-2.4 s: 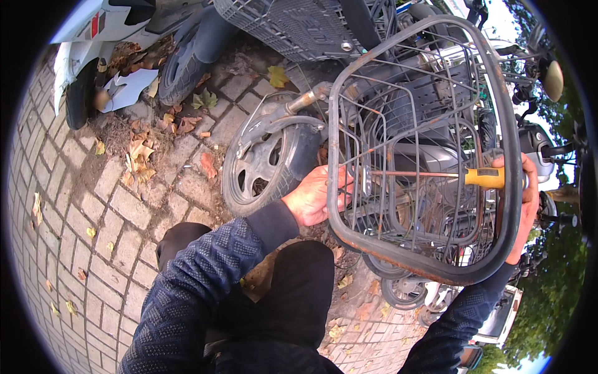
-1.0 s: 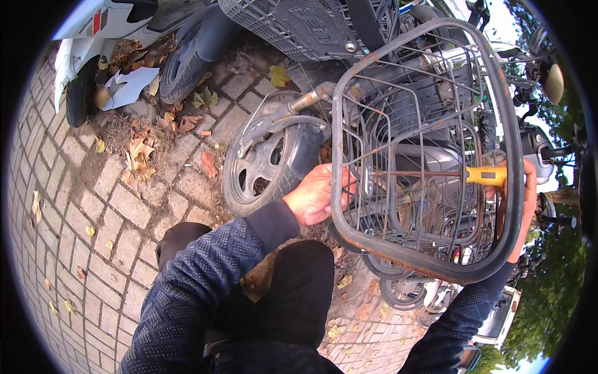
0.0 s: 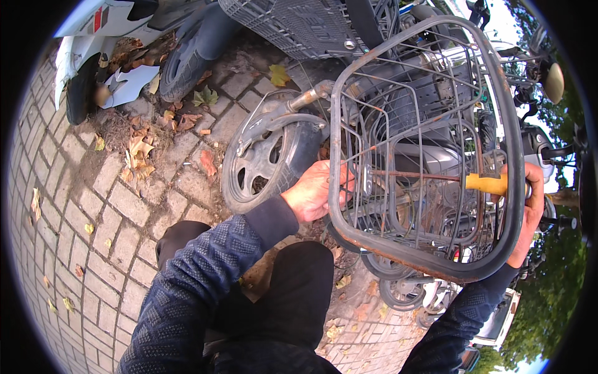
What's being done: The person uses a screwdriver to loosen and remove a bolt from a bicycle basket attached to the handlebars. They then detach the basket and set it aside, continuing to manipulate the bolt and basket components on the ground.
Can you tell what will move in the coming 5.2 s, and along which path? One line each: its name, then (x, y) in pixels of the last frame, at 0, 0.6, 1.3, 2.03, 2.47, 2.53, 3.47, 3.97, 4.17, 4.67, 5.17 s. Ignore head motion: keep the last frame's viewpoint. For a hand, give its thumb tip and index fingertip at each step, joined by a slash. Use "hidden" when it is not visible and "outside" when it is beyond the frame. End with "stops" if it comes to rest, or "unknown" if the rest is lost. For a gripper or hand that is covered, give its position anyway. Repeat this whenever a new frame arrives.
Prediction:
yellow-handled screwdriver: (462, 180) (464, 170) (462, 167) (472, 172) (459, 190) (461, 192) (460, 191) (460, 191) (460, 191) (457, 191) (465, 187)
left hand: (351, 169)/(351, 174) (352, 171)/(351, 176) (351, 169)/(353, 172) (340, 164)/(344, 167) (339, 163)/(350, 164) (340, 161)/(349, 163) (364, 172)/(368, 175) (365, 171)/(366, 175) (366, 171)/(366, 175) (348, 166)/(351, 172) (332, 162)/(343, 166)
right hand: (512, 184)/(512, 171) (517, 175)/(512, 154) (506, 163)/(508, 154) (507, 159)/(503, 141) (490, 195)/(494, 178) (501, 195)/(507, 177) outside outside unknown

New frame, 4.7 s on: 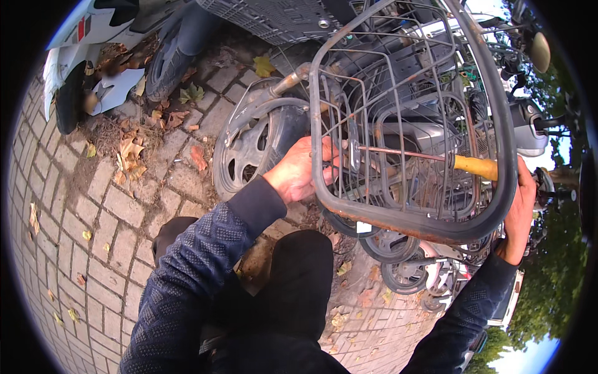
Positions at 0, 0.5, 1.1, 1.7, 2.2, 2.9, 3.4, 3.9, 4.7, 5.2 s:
yellow-handled screwdriver: (448, 161) (456, 154) (462, 159) (459, 157) (457, 155) (458, 155) (450, 151) (453, 154) (452, 153) (455, 157)
left hand: (334, 144)/(338, 150) (318, 143)/(330, 146) (323, 141)/(326, 145) (324, 142)/(327, 144) (322, 143)/(324, 145) (325, 144)/(329, 146) (337, 146)/(338, 150) (339, 148)/(335, 153) stops
right hand: (510, 162)/(502, 162) (494, 164)/(494, 155) (497, 166)/(500, 148) (492, 164)/(493, 154) (493, 156)/(491, 154) (495, 167)/(500, 142) (499, 161)/(502, 146) (504, 157)/(500, 147) (501, 158)/(503, 144) (503, 160)/(512, 143)

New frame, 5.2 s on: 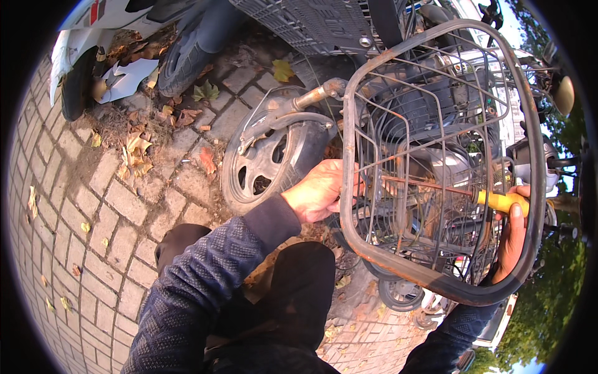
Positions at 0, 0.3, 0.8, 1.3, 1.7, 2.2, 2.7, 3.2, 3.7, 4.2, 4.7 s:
right hand: (516, 201)/(526, 184) (513, 200)/(520, 184) (521, 206)/(528, 185) (523, 209)/(527, 181) (522, 207)/(524, 181) (521, 207)/(522, 181) (525, 211)/(526, 188) (516, 217)/(527, 193) (523, 206)/(521, 190) (522, 203)/(527, 181) (524, 199)/(521, 184)

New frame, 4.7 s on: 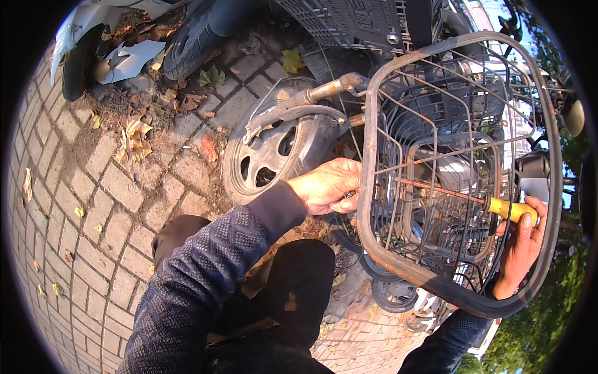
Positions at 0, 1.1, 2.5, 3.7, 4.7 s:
yellow-handled screwdriver: (486, 203) (487, 211) (487, 206) (521, 212) hidden
left hand: (369, 175)/(368, 176) (371, 175)/(371, 184) (372, 174)/(373, 185) (362, 162)/(370, 169) (372, 174)/(375, 174)
right hand: (530, 214)/(527, 198) (524, 230)/(537, 201) (527, 227)/(530, 196) (545, 226)/(553, 212) (417, 173)/(415, 165)

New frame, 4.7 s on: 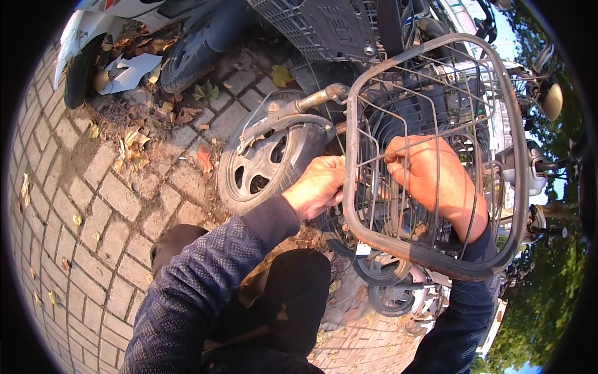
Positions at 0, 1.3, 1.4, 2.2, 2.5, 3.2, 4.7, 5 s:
yellow-handled screwdriver: hidden hidden hidden (533, 299) (359, 324) (321, 191) (334, 205) (295, 218)
small metal mounting plate: hidden (339, 156) (340, 154) (304, 161) (291, 159) (298, 167) (308, 179) (321, 177)
small bolt: (381, 157) (391, 147) (392, 141) (352, 255) (327, 307) hidden hidden hidden
handful of nuts and bolts: hidden (334, 185) (333, 185) (300, 181) (289, 179) (289, 188) hidden hidden
left hand: (358, 174)/(361, 174) (348, 157)/(355, 169) (343, 155)/(351, 167) (295, 143)/(329, 152) (281, 141)/(317, 148) (285, 152)/(311, 158) (313, 165)/(309, 173) (310, 173)/(307, 175)
right hand: (398, 167)/(396, 161) (400, 161)/(406, 159) (402, 154)/(407, 153) (552, 295)/(560, 280) (335, 314)/(341, 308) (307, 181)/(312, 160) (316, 190)/(323, 186) (323, 182)/(321, 179)

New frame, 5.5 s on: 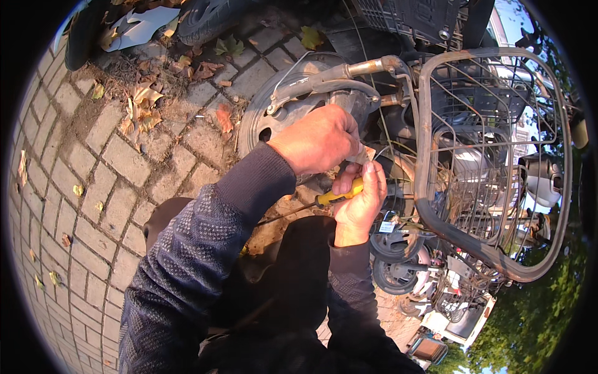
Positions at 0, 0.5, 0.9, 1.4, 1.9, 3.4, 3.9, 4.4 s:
yellow-handled screwdriver: (324, 198) (294, 201) (294, 204) (294, 207) (298, 204) (294, 205) (298, 204) (300, 207)
small metal mounting plate: (364, 153) (357, 115) (352, 121) (346, 129) (364, 108) hidden hidden hidden
Y-shaped socket wrench: (242, 231) (242, 231) (242, 231) (253, 226) stops
left hand: (355, 148)/(347, 152) (356, 105)/(349, 112) (331, 118)/(325, 119) (346, 121)/(339, 121) (352, 99)/(346, 105) (338, 113)/(331, 110) (289, 69)/(289, 75) (197, 151)/(191, 142)
right hand: (372, 165)/(363, 162) (278, 195)/(278, 194) (246, 227)/(242, 218) (266, 224)/(263, 223) (276, 219)/(272, 220) (275, 222)/(271, 218) (277, 222)/(274, 218) (278, 222)/(276, 219)

